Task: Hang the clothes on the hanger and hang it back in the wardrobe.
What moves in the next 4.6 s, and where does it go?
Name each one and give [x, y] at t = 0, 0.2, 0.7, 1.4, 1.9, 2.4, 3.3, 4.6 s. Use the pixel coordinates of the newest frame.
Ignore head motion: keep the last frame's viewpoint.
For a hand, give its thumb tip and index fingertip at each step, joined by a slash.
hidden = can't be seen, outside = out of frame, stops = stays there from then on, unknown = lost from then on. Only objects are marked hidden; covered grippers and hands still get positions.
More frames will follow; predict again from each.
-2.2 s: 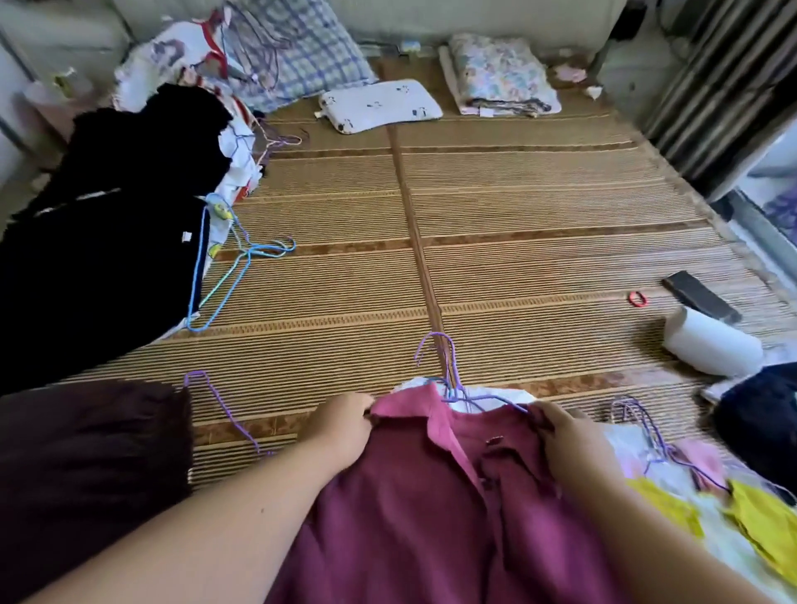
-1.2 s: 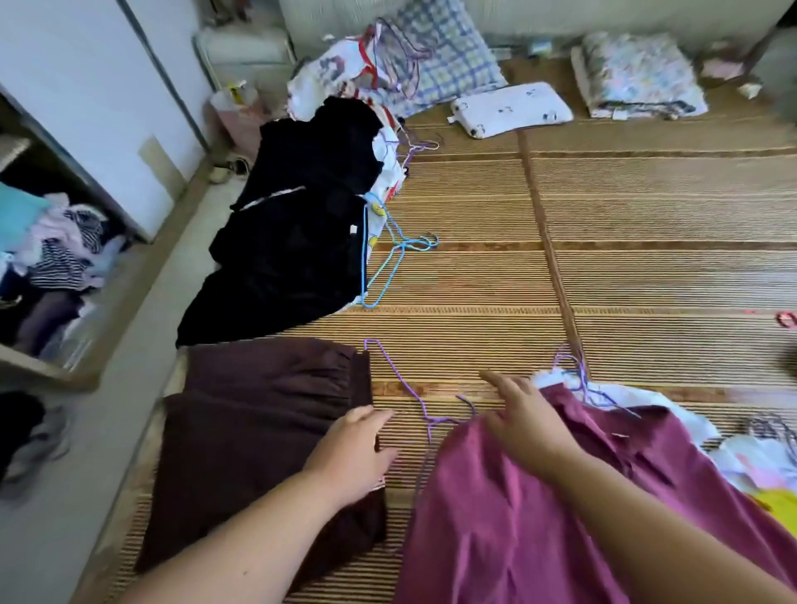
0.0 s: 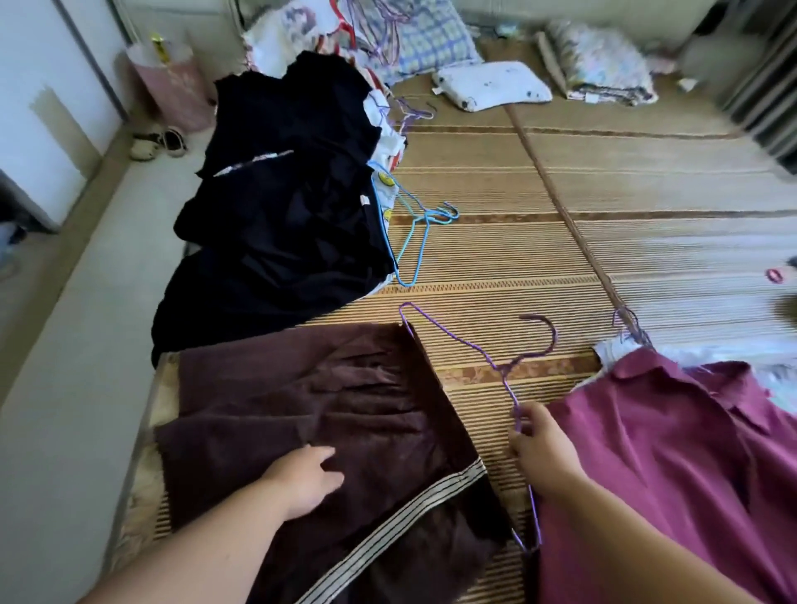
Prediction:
brown side-striped shorts on purple hanger: [336, 455] [354, 469] hidden hidden hidden hidden hidden hidden
left hand: [344, 467]/[334, 438] [328, 489]/[320, 446] unknown
right hand: [514, 437]/[507, 420] [491, 408]/[483, 393] unknown

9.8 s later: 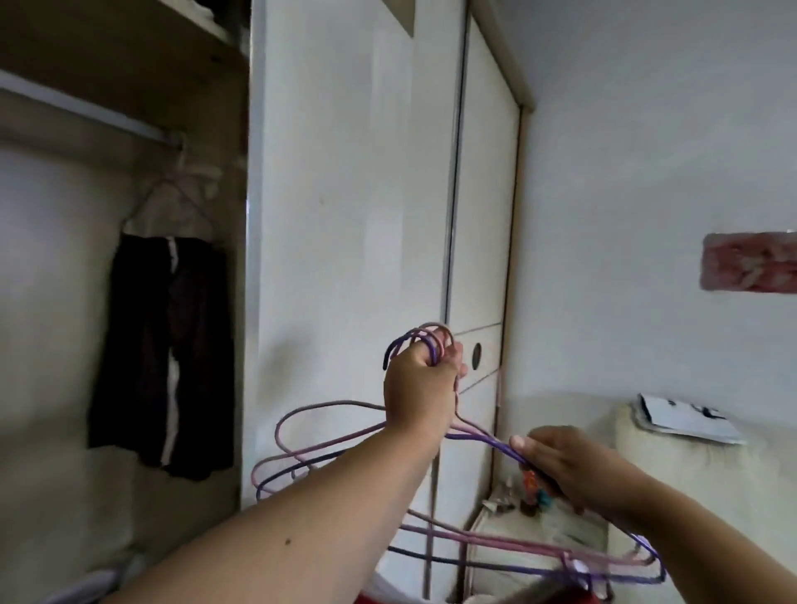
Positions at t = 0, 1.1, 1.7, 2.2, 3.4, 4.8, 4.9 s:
bunch of children's camisoles on pink and purple hangers: [461, 588] [85, 314] [87, 253] [91, 268] hidden hidden hidden
left hand: [458, 343]/[463, 346] [127, 121]/[129, 113] [134, 106]/[113, 95] [109, 119]/[96, 109] outside outside outside
right hand: [505, 433]/[527, 476] [110, 204]/[90, 183] [134, 177]/[115, 168] [113, 185]/[139, 188] outside unknown

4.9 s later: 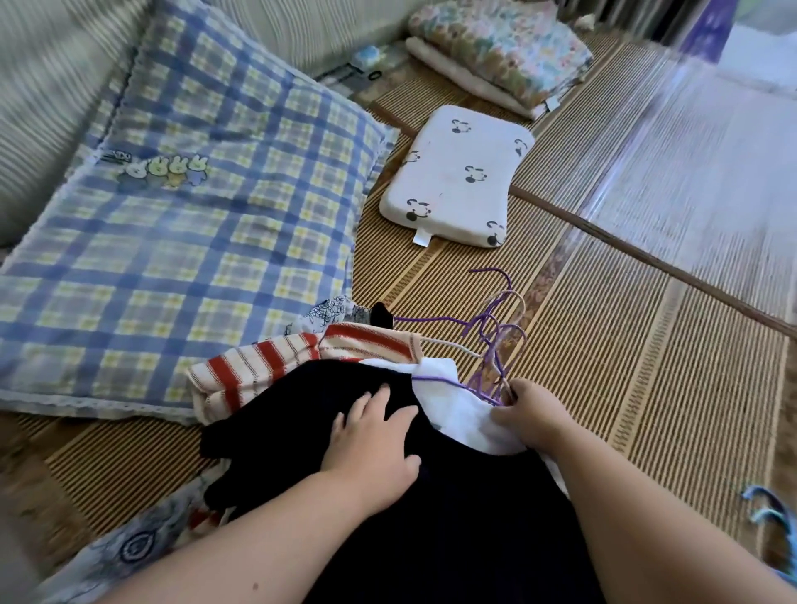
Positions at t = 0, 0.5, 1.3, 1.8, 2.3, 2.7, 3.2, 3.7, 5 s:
bunch of black, white and striped T-shirts on hangers: [423, 504] [446, 485] hidden hidden hidden hidden hidden hidden hidden
left hand: [415, 449]/[414, 398] [527, 324]/[493, 256] unknown
right hand: [492, 413]/[508, 409] [492, 356]/[524, 365] unknown

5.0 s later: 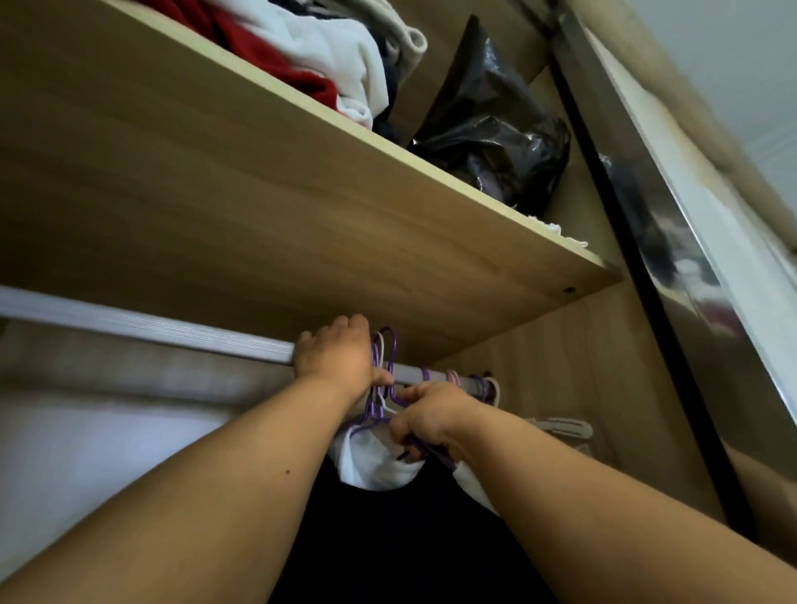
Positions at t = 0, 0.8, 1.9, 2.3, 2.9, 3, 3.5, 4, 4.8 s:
bunch of black, white and striped T-shirts on hangers: [405, 542] outside hidden hidden hidden hidden hidden hidden [309, 484]
left hand: [397, 373]/[363, 332] [449, 401]/[431, 344] unknown
right hand: [395, 440]/[387, 402] [437, 415]/[460, 361] unknown

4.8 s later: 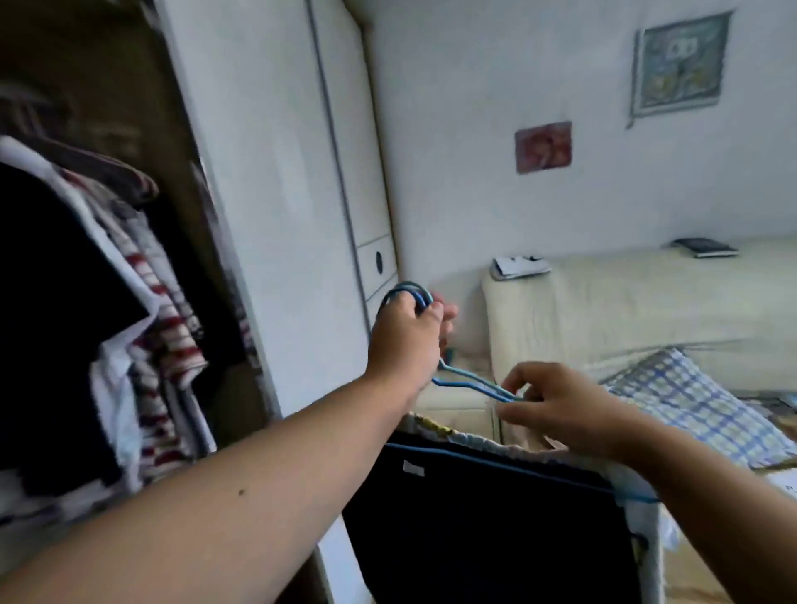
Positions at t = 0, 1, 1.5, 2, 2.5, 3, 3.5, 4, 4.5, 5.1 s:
black and cartoon-print pants on blue hangers: [498, 529] [53, 317] outside outside outside [8, 376] [8, 376] [8, 376] hidden hidden
left hand: [432, 299]/[444, 302] outside outside outside outside outside [231, 510]/[242, 426] outside unknown
right hand: [494, 411]/[505, 409] outside outside outside outside [8, 201]/outside [268, 510]/[273, 425] outside unknown

